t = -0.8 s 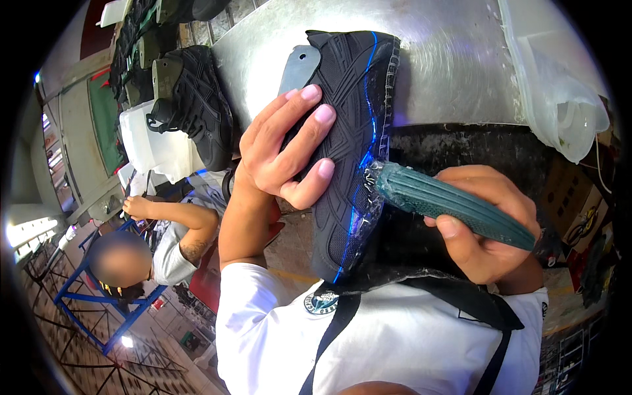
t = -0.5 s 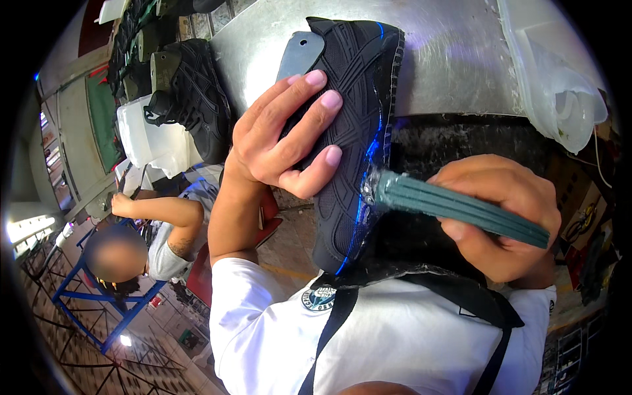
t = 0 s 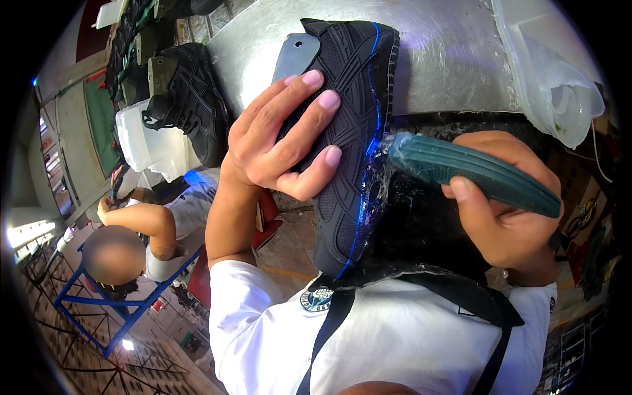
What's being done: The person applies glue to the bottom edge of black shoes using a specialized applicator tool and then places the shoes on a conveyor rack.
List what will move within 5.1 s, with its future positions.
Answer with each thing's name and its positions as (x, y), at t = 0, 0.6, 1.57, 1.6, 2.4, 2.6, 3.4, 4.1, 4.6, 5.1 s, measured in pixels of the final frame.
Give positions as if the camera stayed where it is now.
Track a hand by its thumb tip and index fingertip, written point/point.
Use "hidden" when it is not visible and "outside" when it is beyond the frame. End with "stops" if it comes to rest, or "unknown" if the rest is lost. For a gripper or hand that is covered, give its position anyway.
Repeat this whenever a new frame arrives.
black shoe with blue marking line: (350, 141) (353, 144) (363, 143) (363, 143) (383, 124) (394, 103) (397, 7) outside outside (338, 0)
dark green glue brush: (469, 170) (463, 233) (510, 254) (502, 284) (514, 356) (510, 390) hidden hidden hidden (540, 62)
right hand: (461, 184)/(461, 161) (459, 241)/(464, 211) (503, 277)/(513, 222) (491, 288)/(509, 245) (507, 357)/(539, 333) (509, 388)/(549, 362) unknown

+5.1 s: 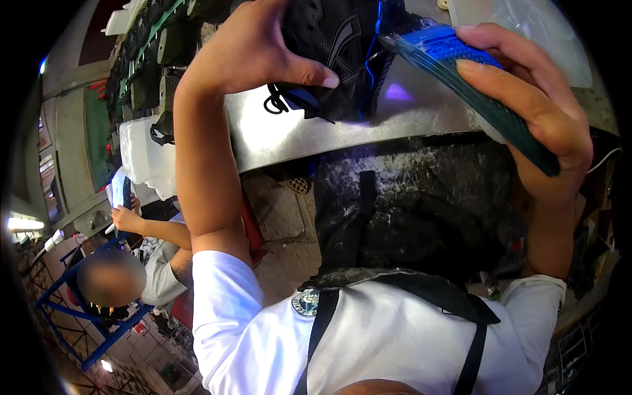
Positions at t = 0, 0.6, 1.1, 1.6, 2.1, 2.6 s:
black shoe with blue marking line: (336, 47) (336, 45) (328, 46) (323, 37) (331, 25) (331, 27)
dark green glue brush: (479, 87) (449, 98) (450, 82) (449, 65) (496, 31) (495, 33)
left hand: (323, 80)/(316, 4) (327, 67)/outside (325, 70)/outside (336, 75)/outside (338, 94)/outside (337, 101)/outside
right hand: (487, 108)/(462, 68) (455, 108)/(433, 83) (447, 94)/(440, 59) (443, 73)/(431, 44) (499, 42)/(469, 15) (502, 54)/(473, 24)

